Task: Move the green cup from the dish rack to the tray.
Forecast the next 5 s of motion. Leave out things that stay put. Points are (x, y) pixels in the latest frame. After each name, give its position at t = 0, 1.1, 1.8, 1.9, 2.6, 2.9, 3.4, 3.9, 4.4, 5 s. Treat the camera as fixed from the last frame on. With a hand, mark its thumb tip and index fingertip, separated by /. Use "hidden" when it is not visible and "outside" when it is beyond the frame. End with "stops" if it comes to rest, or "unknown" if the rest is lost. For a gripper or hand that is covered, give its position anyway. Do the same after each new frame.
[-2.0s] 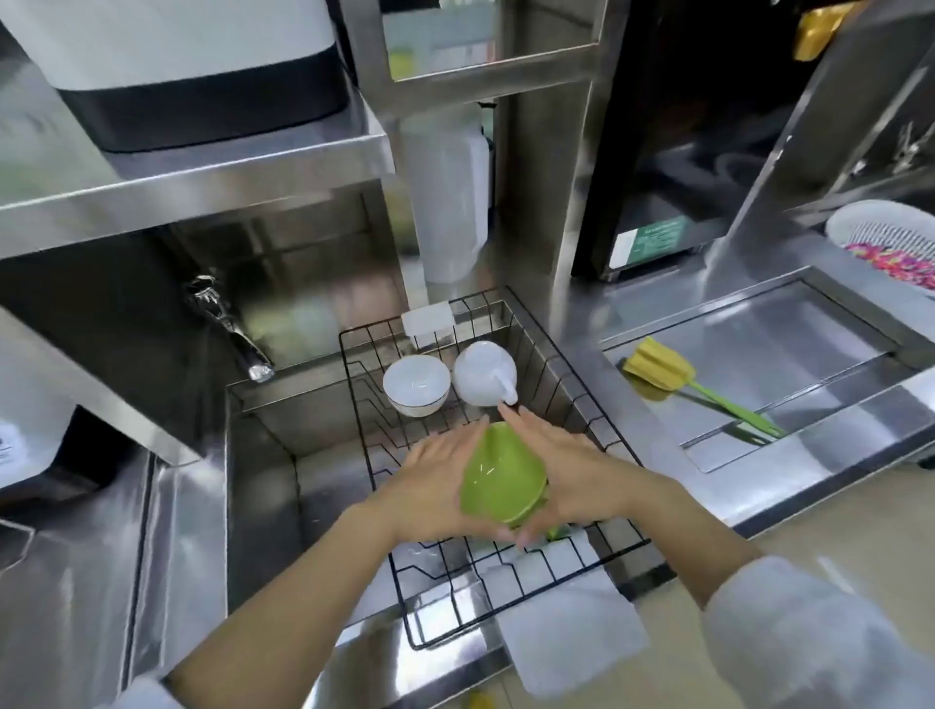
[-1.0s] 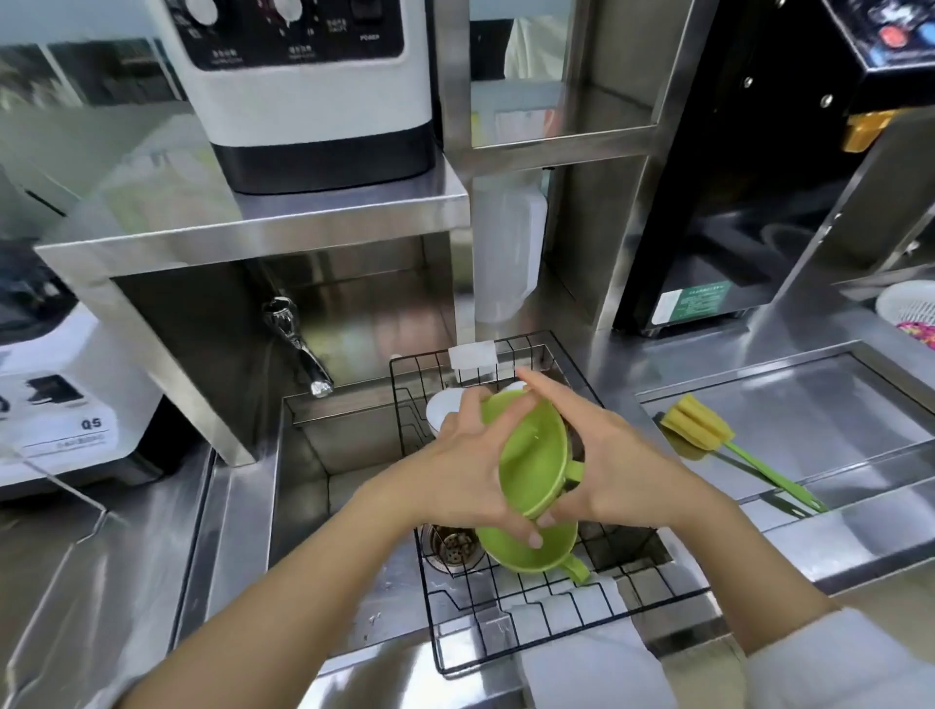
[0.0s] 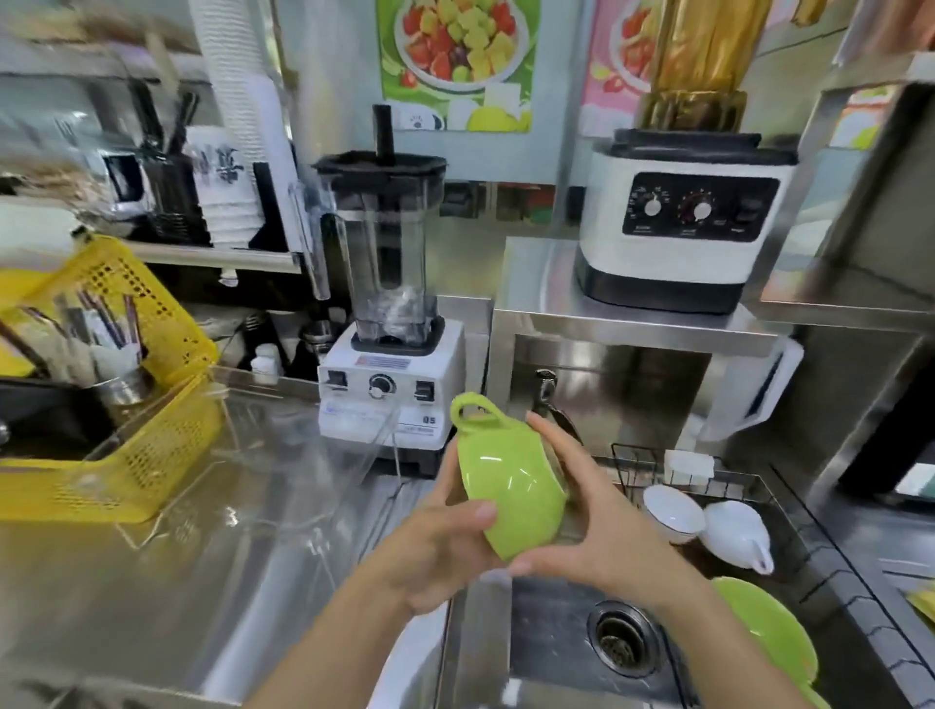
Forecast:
green cup with handle: (510, 484) (273, 408) (232, 414) (234, 412) (234, 415) (242, 412) stops
green cup with handle: (763, 633) (763, 633) (763, 633) (763, 633) (763, 633) (763, 633) (763, 633) (757, 624) (746, 632) (711, 507)
left hand: (516, 523)/(513, 443) (218, 371)/(220, 351) (156, 369)/(209, 355) (167, 364)/(216, 351) (194, 387)/(199, 379) (243, 345)/(247, 325) (543, 424)/(546, 395) (733, 592)/(724, 550) (693, 583)/(700, 570) (669, 482)/(677, 477)
right hand: (501, 576)/(519, 413) (267, 469)/(257, 358) (211, 450)/(218, 366) (210, 446)/(221, 364) (207, 446)/(225, 365) (237, 416)/(269, 337) (547, 468)/(586, 400) (768, 615)/(798, 579) (798, 637)/(809, 643) (777, 511)/(768, 539)

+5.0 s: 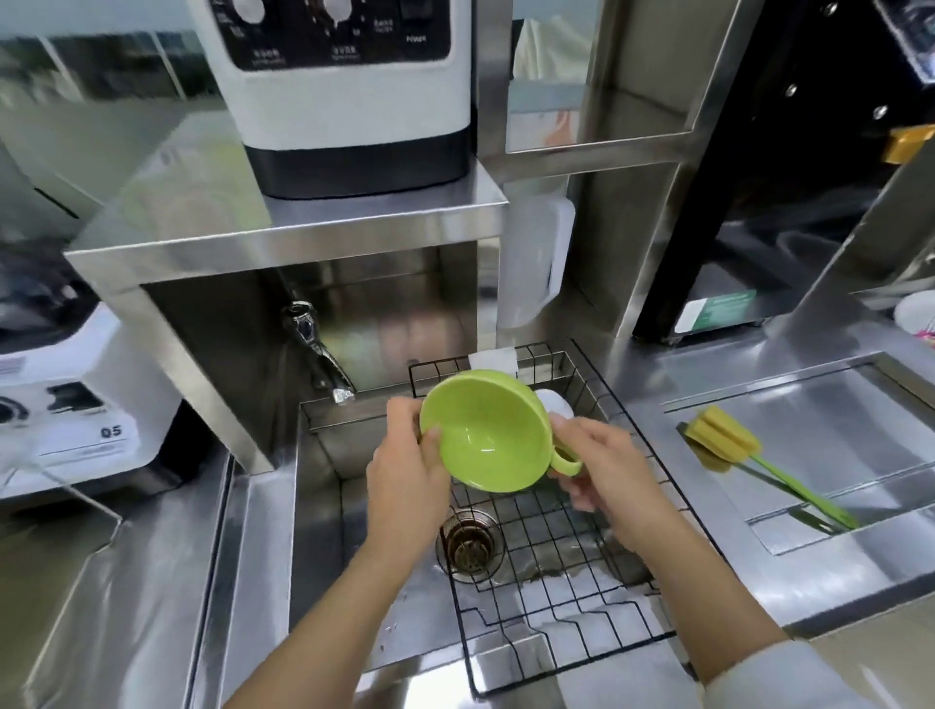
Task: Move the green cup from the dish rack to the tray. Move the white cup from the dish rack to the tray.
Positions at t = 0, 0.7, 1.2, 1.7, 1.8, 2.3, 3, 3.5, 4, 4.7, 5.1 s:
green cup with handle: (486, 431) outside outside outside outside outside stops
white cup with gold trim: (485, 423) (485, 423) (485, 423) (485, 423) (485, 423) (485, 423) (485, 423) (482, 423) (478, 410) (484, 405) (470, 384)
left hand: (431, 422)/(431, 418) outside outside outside outside outside (482, 443)/(459, 381) (495, 461)/(483, 389) (494, 431)/(490, 381) (511, 405)/(503, 375) (478, 367)/(478, 339)
right hand: (546, 419)/(542, 451) (69, 464)/(34, 463) outside outside outside outside (484, 445)/(498, 386) (486, 469)/(501, 424) (474, 466)/(479, 424) (470, 439)/(492, 381) (448, 432)/(475, 351)

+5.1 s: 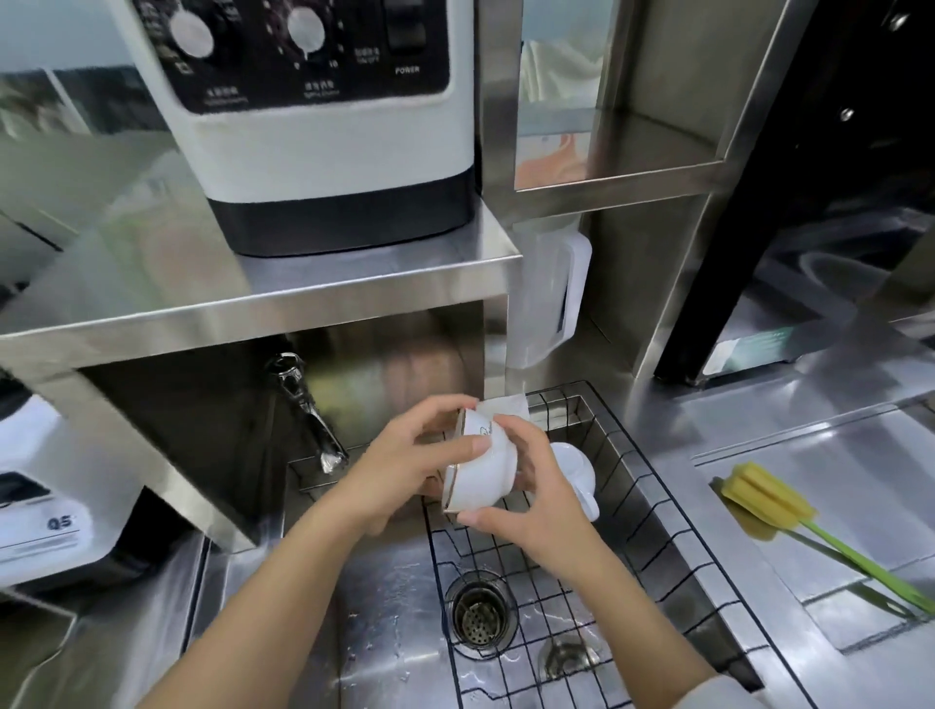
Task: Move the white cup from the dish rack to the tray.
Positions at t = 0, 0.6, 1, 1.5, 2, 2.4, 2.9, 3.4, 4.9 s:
white cup with gold trim: (479, 462) (153, 562) outside outside outside outside outside outside outside
left hand: (489, 444)/(488, 405) (118, 680)/(122, 482) outside outside outside outside outside outside (563, 519)/(546, 452)
right hand: (455, 520)/(485, 420) outside/(111, 504) outside outside outside outside outside outside (544, 511)/(571, 454)

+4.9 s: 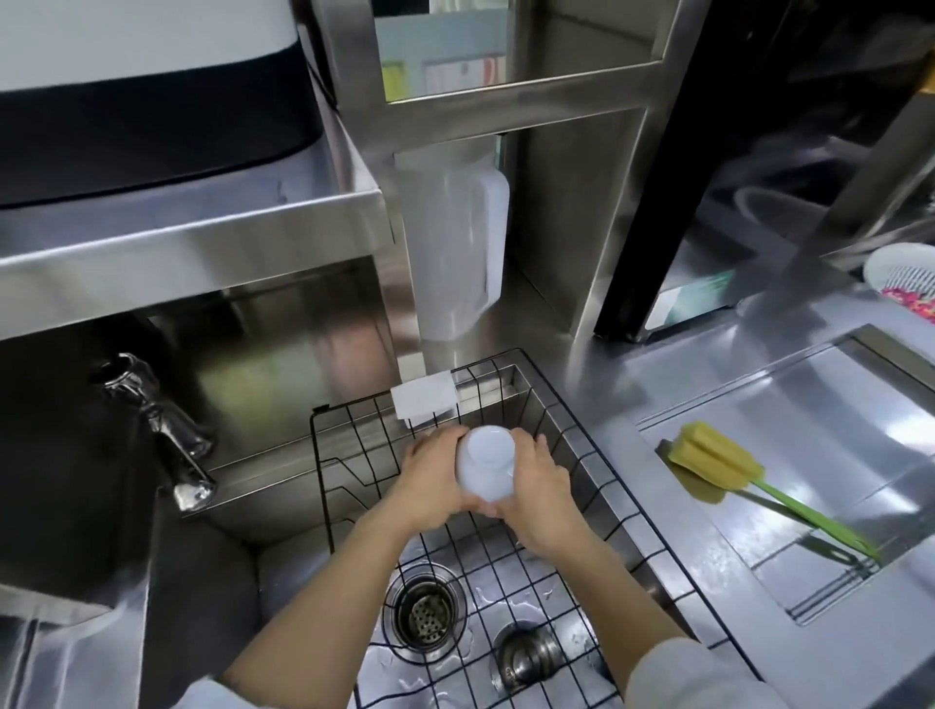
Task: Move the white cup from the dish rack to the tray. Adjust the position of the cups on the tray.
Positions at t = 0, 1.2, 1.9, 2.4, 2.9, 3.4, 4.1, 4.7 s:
plain white cup: (488, 462) outside hidden hidden hidden hidden hidden hidden
left hand: (501, 512)/(480, 435) outside unknown
right hand: (482, 503)/(509, 433) outside unknown

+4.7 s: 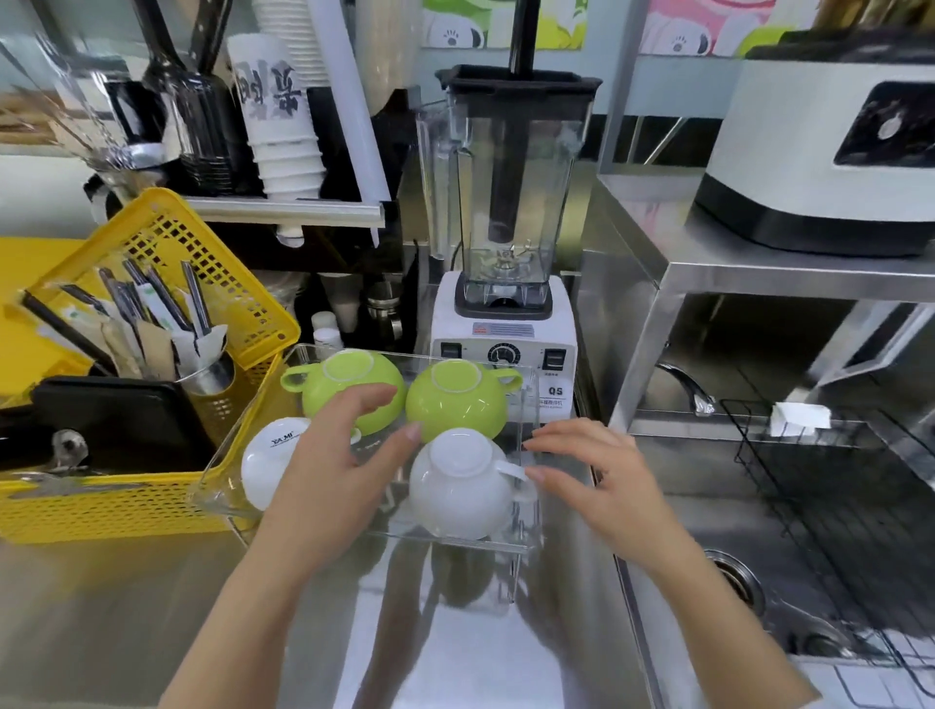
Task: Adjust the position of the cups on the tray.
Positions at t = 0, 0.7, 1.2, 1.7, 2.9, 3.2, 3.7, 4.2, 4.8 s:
green cup with handle: (456, 402) (456, 402) (456, 402) (456, 402) (459, 403) (455, 402) (416, 395) stops
left hand: (417, 423)/(403, 384) (477, 491)/(466, 405) (473, 487)/(453, 436) (401, 390)/(396, 365) (460, 416)/(446, 365) (450, 400)/(444, 347) (307, 437)/(302, 369) (305, 476)/(305, 412) (289, 460)/(296, 390)
right hand: (523, 468)/(518, 446) (529, 487)/(515, 470) (528, 470)/(518, 456) (537, 430)/(529, 417) (508, 392)/(508, 384) (507, 393)/(513, 365) (376, 390)/(372, 378) (347, 434)/(352, 436) (342, 455)/(353, 446)

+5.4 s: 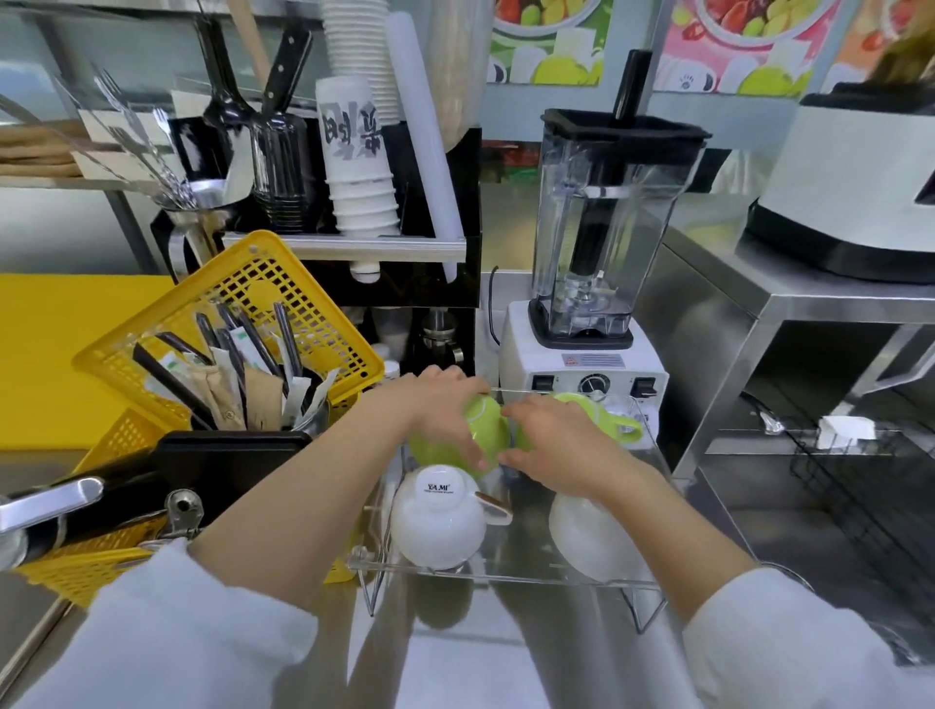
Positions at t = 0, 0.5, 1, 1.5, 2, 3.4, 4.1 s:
green cup with handle: (462, 433) (463, 417) (477, 297) (496, 309) (479, 327) (447, 425) (446, 427)
left hand: (489, 470)/(491, 388) (487, 456)/(493, 374) (519, 276)/(459, 239) (476, 236)/(511, 292) (510, 408)/(441, 252) (476, 459)/(425, 384) (479, 462)/(425, 386)
right hand: (495, 450)/(500, 412) (492, 429)/(496, 382) (480, 390)/(520, 253) (576, 338)/(530, 306) (536, 328)/(555, 332) (495, 422)/(504, 420) (493, 428)/(504, 426)

